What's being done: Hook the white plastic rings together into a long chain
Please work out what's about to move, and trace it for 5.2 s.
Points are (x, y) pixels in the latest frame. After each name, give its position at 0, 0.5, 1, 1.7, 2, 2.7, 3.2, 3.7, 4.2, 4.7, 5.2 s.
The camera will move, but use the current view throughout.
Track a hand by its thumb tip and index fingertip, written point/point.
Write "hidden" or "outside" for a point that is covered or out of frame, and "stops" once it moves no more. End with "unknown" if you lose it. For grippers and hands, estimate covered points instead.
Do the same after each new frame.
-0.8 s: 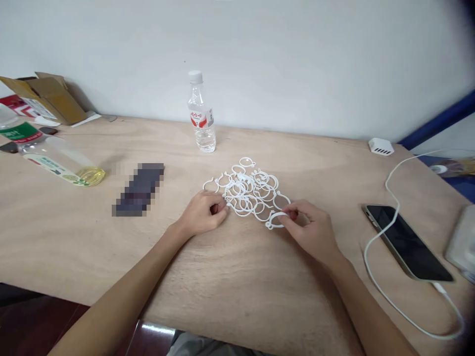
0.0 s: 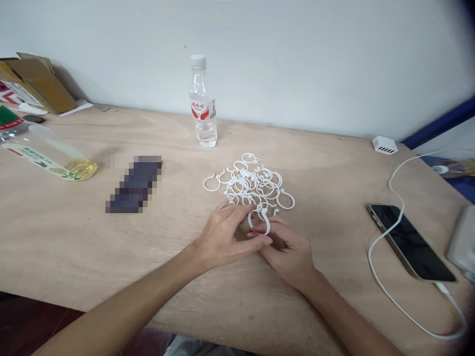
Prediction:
white plastic ring: (259, 222) (244, 225) (245, 219) (245, 219) (245, 218) (245, 217) (244, 218) (248, 237) stops
left hand: (269, 240)/(261, 210) (245, 234)/(261, 205) (247, 230)/(256, 207) (248, 232)/(256, 207) (249, 229)/(256, 207) (249, 227)/(255, 212) (247, 227)/(253, 213) (260, 258)/(257, 227) (257, 245)/(254, 213) (252, 233)/(258, 206) (252, 231)/(256, 205)
right hand: (255, 233)/(250, 233) (264, 227)/(261, 213) (259, 223)/(254, 218) (259, 223)/(252, 212) (259, 221)/(251, 213) (261, 220)/(252, 215) (266, 217)/(257, 213) (271, 219)/(265, 222) (260, 233)/(248, 233) (266, 220)/(256, 212) (263, 222)/(255, 214)

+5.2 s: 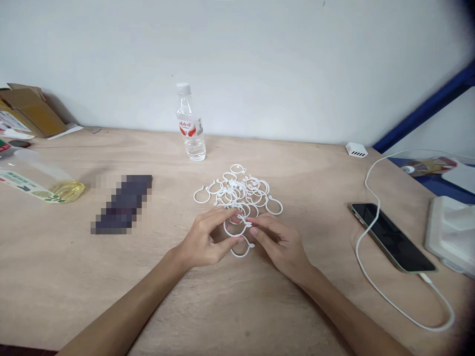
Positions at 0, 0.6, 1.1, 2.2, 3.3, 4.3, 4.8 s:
white plastic ring: (235, 225) (235, 227) (238, 249) (230, 260) stops
white plastic ring: hidden hidden hidden (235, 216) (242, 229) (238, 225) (239, 230)
left hand: (242, 239)/(244, 212) (242, 240)/(246, 222) (232, 223)/(236, 215) (235, 227)/(234, 223) (246, 242)/(243, 216) (245, 236)/(242, 215) (240, 225)/(240, 213)
right hand: (252, 228)/(244, 221) (250, 231)/(242, 226) (252, 240)/(246, 245) (256, 223)/(243, 222) (250, 235)/(238, 231) (253, 226)/(245, 225) (254, 231)/(249, 233)

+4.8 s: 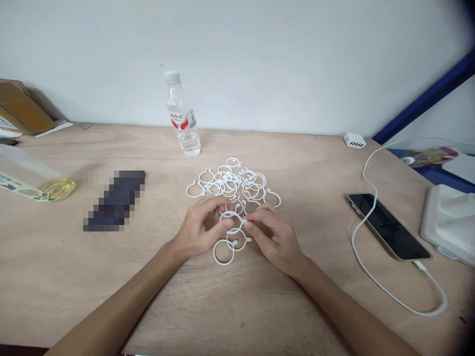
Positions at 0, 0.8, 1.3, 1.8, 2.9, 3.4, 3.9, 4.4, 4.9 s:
white plastic ring: (231, 222) (227, 252) stops
white plastic ring: hidden (235, 204) (233, 202) (233, 202) (232, 210) (233, 213) (233, 214) (233, 214) (230, 234)
left hand: (234, 218)/(234, 206) (229, 212)/(234, 210) (225, 209)/(230, 208) (224, 210)/(228, 208) (234, 222)/(229, 211) (236, 223)/(230, 214) (237, 225)/(231, 216) (238, 226)/(231, 217) (225, 212)/(228, 216)
right hand: (248, 224)/(243, 226) (248, 220)/(236, 211) (244, 222)/(235, 209) (246, 217)/(240, 210) (248, 213)/(239, 208) (250, 214)/(241, 212) (250, 215)/(241, 213) (251, 215)/(243, 214) (246, 228)/(240, 233)

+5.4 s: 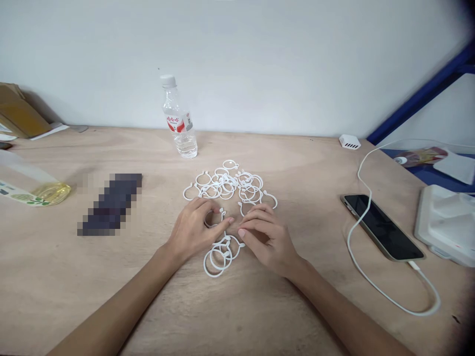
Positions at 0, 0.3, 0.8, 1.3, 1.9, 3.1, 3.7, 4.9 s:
white plastic ring: (214, 218) (218, 216) (226, 223) (230, 220) (229, 224) (235, 236) hidden (240, 233)
white plastic ring: (248, 209) (248, 209) (248, 209) (248, 209) (248, 209) (247, 206) (230, 217) (233, 226)
left hand: (229, 219)/(219, 215) (225, 220)/(223, 210) (227, 235)/(230, 210) (232, 226)/(237, 215) (233, 228)/(238, 220) (235, 229)/(237, 233) (231, 228)/(228, 205) (225, 226)/(240, 219)
right hand: (242, 229)/(238, 236) (243, 226)/(238, 234) (242, 220)/(234, 216) (246, 217)/(240, 224) (245, 218)/(245, 232) (249, 215)/(244, 217) (243, 228)/(234, 225) (245, 217)/(240, 231)

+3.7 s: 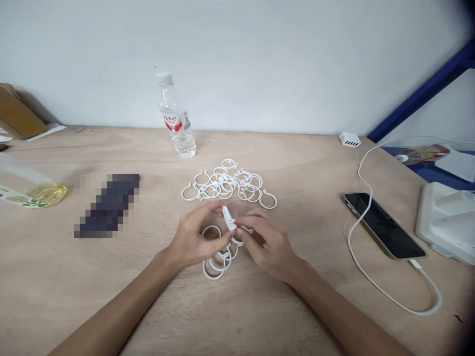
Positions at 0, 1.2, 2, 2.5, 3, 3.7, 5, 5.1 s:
white plastic ring: (229, 218) (232, 227) (227, 223) (223, 224) (228, 226) (227, 227) hidden hidden
white plastic ring: (268, 201) (268, 201) (268, 201) (268, 201) (268, 202) (244, 209) (231, 215) (231, 216)
left hand: (230, 228)/(227, 205) (224, 226)/(238, 220) (232, 227)/(238, 216) (232, 225)/(231, 233) (234, 235)/(237, 217) (234, 227)/(234, 204) (232, 222)/(237, 215) (232, 224)/(236, 213)
right hand: (242, 228)/(233, 225) (244, 217)/(239, 231) (244, 216)/(238, 226) (242, 219)/(238, 232) (260, 206)/(259, 201) (248, 219)/(245, 221) (248, 212)/(240, 212) (247, 211)/(239, 210)

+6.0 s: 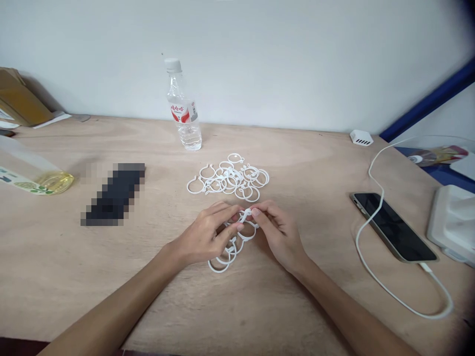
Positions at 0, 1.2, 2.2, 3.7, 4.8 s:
white plastic ring: hidden hidden (239, 204) (241, 219) (233, 220)
white plastic ring: hidden (252, 194) (254, 202) stops
left hand: (242, 224)/(246, 220) (245, 235)/(248, 227) (241, 218)/(242, 198) (241, 222)/(226, 235) (237, 228)/(239, 230)
right hand: (253, 209)/(247, 214) (261, 202)/(253, 196) (254, 212)/(243, 213) (253, 208)/(252, 221) (256, 208)/(252, 211)

